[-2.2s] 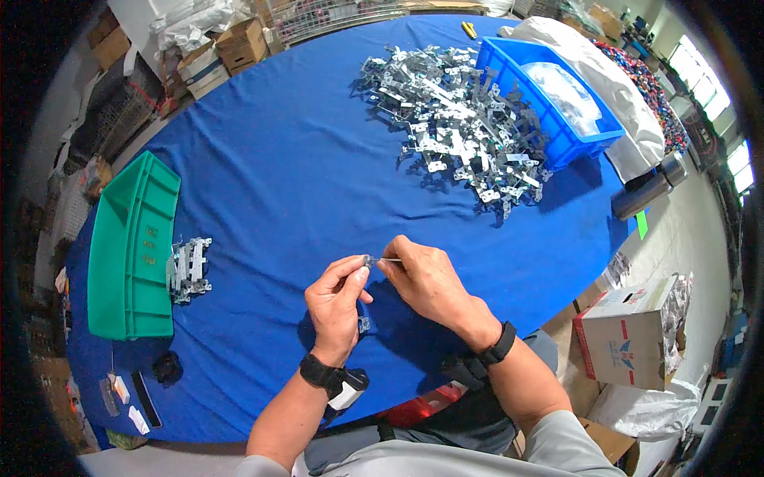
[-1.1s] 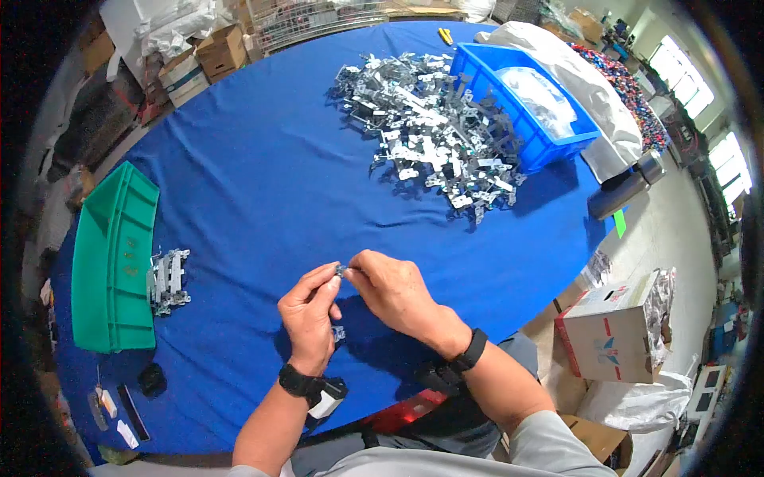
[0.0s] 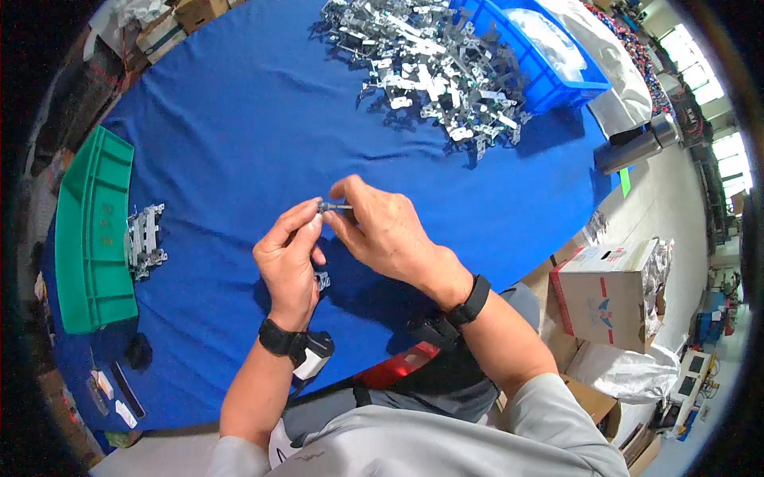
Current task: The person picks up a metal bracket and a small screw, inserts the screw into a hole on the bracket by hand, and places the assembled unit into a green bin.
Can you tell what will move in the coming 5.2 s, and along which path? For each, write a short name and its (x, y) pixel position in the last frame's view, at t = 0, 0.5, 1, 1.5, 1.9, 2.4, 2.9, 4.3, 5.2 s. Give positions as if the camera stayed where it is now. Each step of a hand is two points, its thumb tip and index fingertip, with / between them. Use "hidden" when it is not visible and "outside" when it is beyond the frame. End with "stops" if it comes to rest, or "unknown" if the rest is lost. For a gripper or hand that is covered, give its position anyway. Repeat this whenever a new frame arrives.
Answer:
U-shaped metal bracket: hidden hidden hidden hidden hidden hidden hidden (514, 131) (512, 171)
right hand: (336, 210)/(348, 204) (337, 210)/(334, 148) (335, 214)/(347, 145) (334, 211)/(345, 204) (332, 211)/(348, 209) (330, 211)/(346, 205) (332, 211)/(346, 206) (453, 96)/(452, 95) (467, 101)/(466, 101)

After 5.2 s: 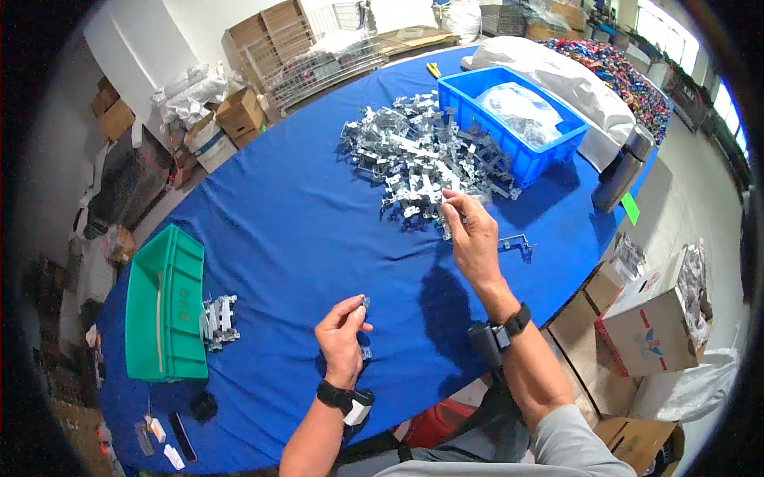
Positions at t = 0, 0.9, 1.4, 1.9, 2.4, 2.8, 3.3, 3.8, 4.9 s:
long thin screw: hidden hidden (387, 250) (385, 253) (384, 258) (379, 261) (377, 264) hidden hidden
stack of metal brackets: (220, 322) (220, 322) (219, 318) (230, 317) (237, 318) (148, 308) (164, 338) hidden hidden
metal bracket: hidden hidden hidden (397, 226) (396, 230) (390, 231) (387, 237) (373, 245) (354, 289)
left hand: (361, 309)/(360, 297) (295, 303)/(294, 293) (245, 309)/(234, 290) (238, 331)/(218, 303) (240, 333)/(233, 306) (155, 317)/(144, 293) (165, 344)/(153, 328) (144, 325)/(137, 312) (352, 281)/(348, 264)
right hand: (448, 203)/(449, 202) (405, 233)/(405, 233) (390, 252)/(393, 249) (387, 257)/(390, 254) (388, 260)/(390, 256) (384, 263)/(386, 259) (383, 266)/(385, 263) (371, 283)/(372, 275) (371, 327)/(371, 320)

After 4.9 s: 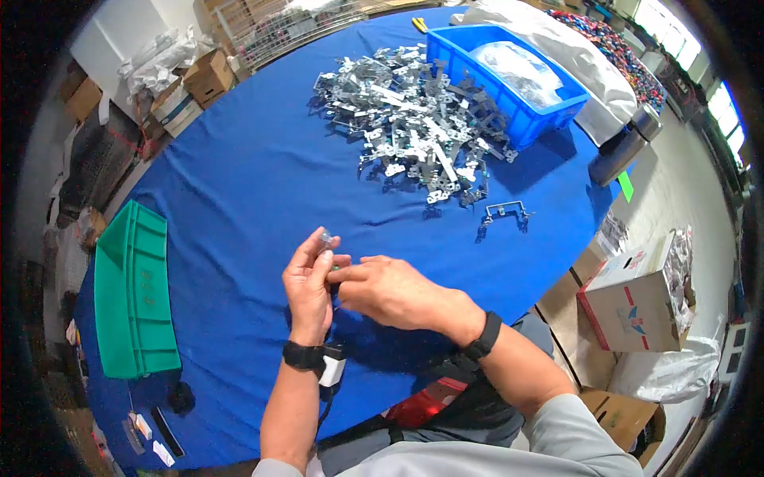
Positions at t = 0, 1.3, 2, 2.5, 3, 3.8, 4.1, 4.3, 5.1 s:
metal bracket: (331, 261) (336, 292) stops
left hand: (327, 252)/(323, 232) (330, 266)/(333, 255) (330, 266)/(329, 256) stops
right hand: (352, 307)/(352, 299) (358, 261)/(358, 256) (352, 262)/(358, 260) (353, 263)/(358, 256) (356, 263)/(361, 255) (350, 262)/(359, 255) (351, 261)/(366, 259) stops

